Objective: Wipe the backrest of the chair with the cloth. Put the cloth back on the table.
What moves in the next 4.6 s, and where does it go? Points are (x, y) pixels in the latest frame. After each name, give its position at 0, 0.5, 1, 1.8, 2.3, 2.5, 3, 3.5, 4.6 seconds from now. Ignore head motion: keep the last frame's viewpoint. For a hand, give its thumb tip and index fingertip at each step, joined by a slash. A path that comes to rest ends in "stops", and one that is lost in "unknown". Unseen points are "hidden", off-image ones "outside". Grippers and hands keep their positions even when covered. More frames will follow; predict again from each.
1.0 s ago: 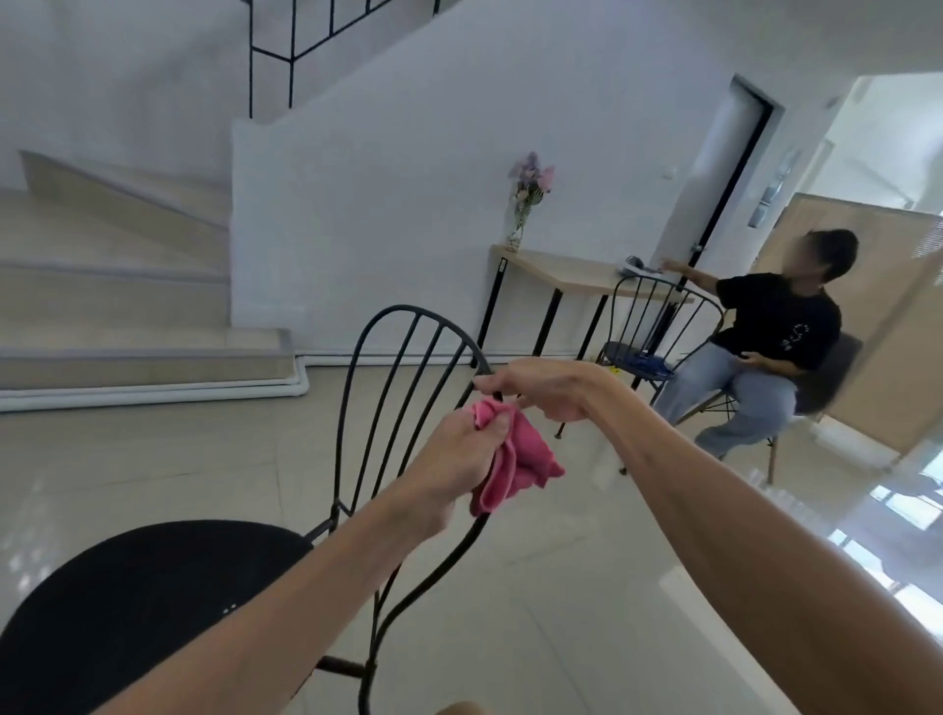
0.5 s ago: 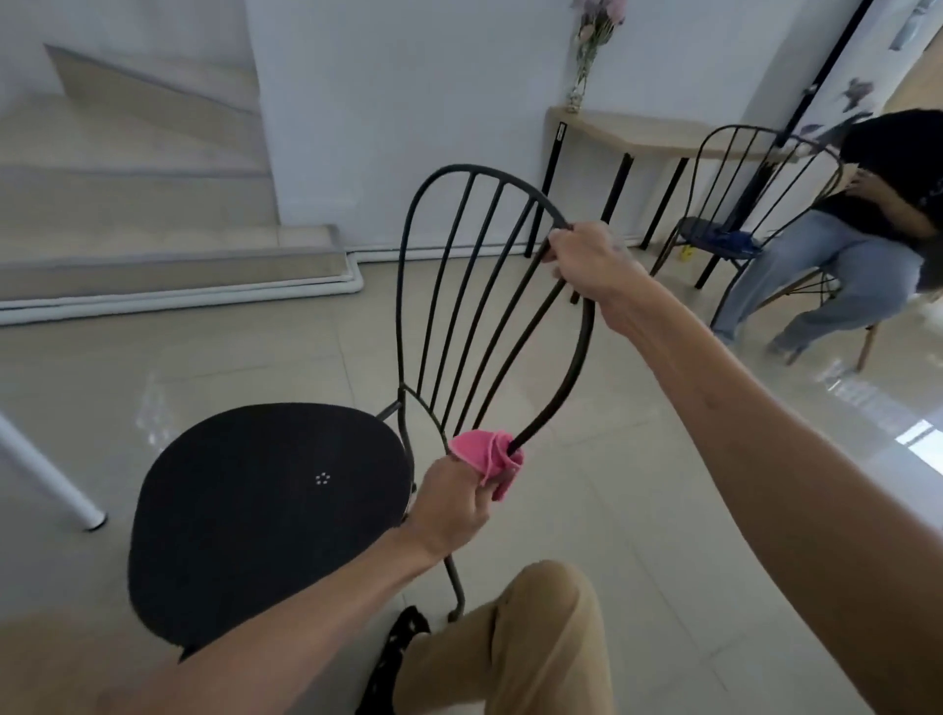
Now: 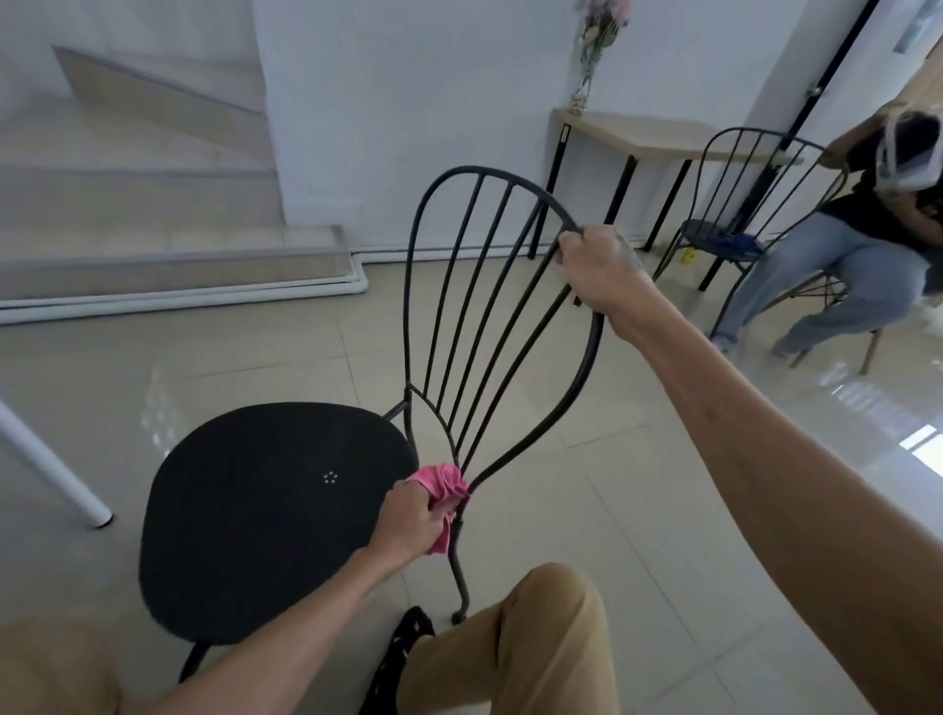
pink cloth: (441, 498) (398, 442) (285, 447) (251, 464) (77, 420) outside outside hidden hidden
left hand: (464, 493)/(464, 493) (376, 420)/(396, 406) (263, 424)/(302, 402) (226, 451)/(174, 422) (22, 363)/outside outside outside unknown
right hand: (571, 231)/(555, 249) (412, 347)/(423, 323) (302, 461)/(348, 374) (275, 449)/(288, 410) (91, 393)/(113, 433) outside outside unknown

